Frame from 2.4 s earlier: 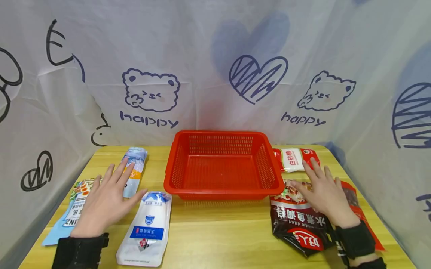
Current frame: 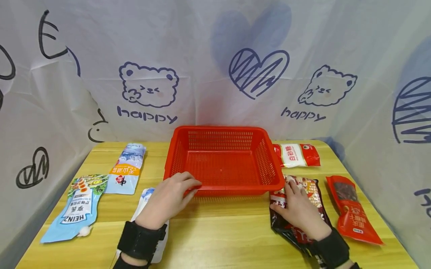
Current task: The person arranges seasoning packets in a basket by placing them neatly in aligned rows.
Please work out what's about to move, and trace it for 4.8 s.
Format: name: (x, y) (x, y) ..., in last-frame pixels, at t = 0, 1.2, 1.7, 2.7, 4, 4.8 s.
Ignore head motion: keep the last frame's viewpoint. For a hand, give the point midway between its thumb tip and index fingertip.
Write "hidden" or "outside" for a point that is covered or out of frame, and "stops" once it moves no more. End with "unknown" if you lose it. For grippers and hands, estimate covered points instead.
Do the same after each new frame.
dark red and black fish seasoning packet: (299, 211) (303, 211) (306, 209) (308, 200) (285, 165) (243, 157)
left hand: (199, 186) (199, 186) (199, 186) (199, 186) (198, 188) (205, 151)
right hand: (273, 191) (277, 193) (282, 195) (299, 179) (278, 155) (236, 159)

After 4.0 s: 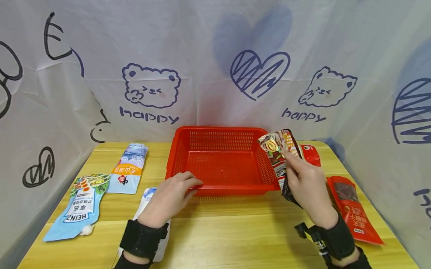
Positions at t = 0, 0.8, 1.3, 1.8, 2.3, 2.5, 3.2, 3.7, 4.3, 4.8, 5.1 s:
dark red and black fish seasoning packet: (286, 164) (244, 157) (229, 159) (224, 161) (227, 160) (226, 158) (222, 157) (225, 161) (227, 168) (225, 174) (222, 169)
left hand: (199, 187) (207, 150) (203, 148) (204, 151) (202, 150) (198, 148) (188, 147) (193, 150) (200, 154) (199, 157) (194, 152)
right hand: (279, 155) (238, 158) (219, 164) (214, 169) (214, 169) (220, 164) (246, 144) (243, 149) (244, 149) (238, 154) (242, 147)

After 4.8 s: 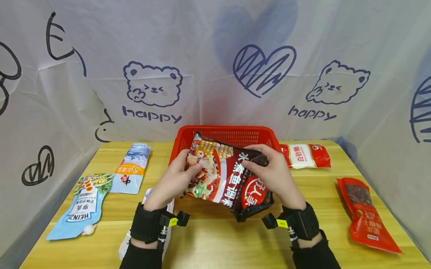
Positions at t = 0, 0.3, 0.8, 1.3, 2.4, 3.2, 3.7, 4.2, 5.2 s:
dark red and black fish seasoning packet: (228, 175) (224, 169) (222, 159) (223, 161) (224, 174) (222, 158) (225, 158) (229, 167) (224, 172)
left hand: (201, 157) (195, 152) (191, 148) (196, 148) (195, 162) (188, 153) (192, 155) (199, 161) (207, 160)
right hand: (241, 154) (245, 147) (241, 150) (239, 151) (239, 159) (243, 152) (245, 151) (244, 158) (237, 162)

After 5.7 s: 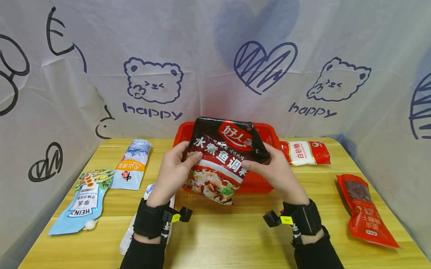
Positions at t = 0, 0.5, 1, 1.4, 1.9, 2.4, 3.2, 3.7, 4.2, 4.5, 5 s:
dark red and black fish seasoning packet: (221, 158) (220, 155) (224, 155) (244, 136) (271, 129) (269, 137) (266, 146) (266, 146) (269, 147) stops
left hand: (201, 150) (200, 148) (204, 148) (194, 139) (212, 161) (216, 179) (216, 178) (216, 178) (217, 178) (217, 180) (219, 182)
right hand: (241, 152) (237, 154) (242, 148) (262, 135) (280, 133) (281, 140) (277, 144) (278, 141) (280, 144) (282, 138) (298, 128)

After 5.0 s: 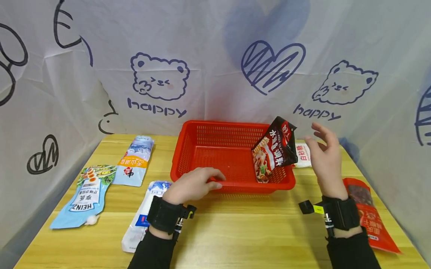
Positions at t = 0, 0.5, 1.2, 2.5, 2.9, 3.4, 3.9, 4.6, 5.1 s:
red and white sugar pouch with spout: (304, 155) (304, 155) (304, 155) (308, 158) (310, 161) (320, 164) (331, 161) (319, 161) (248, 160)
right hand: (304, 129) (304, 142) (296, 160) (299, 158) (307, 156) (319, 157) (332, 155) (317, 142) (260, 146)

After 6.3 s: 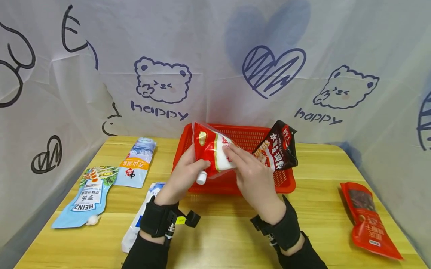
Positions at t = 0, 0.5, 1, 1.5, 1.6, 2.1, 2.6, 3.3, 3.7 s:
red and white sugar pouch with spout: (222, 152) (221, 154) (228, 180) (229, 183) (230, 182) (230, 174) (232, 163) (228, 164) (227, 166)
left hand: (209, 150) (200, 148) (211, 161) (213, 160) (214, 160) (209, 151) (214, 153) (218, 161) (217, 162)
right hand: (226, 156) (230, 154) (232, 157) (233, 159) (234, 160) (240, 158) (245, 153) (242, 153) (245, 147)

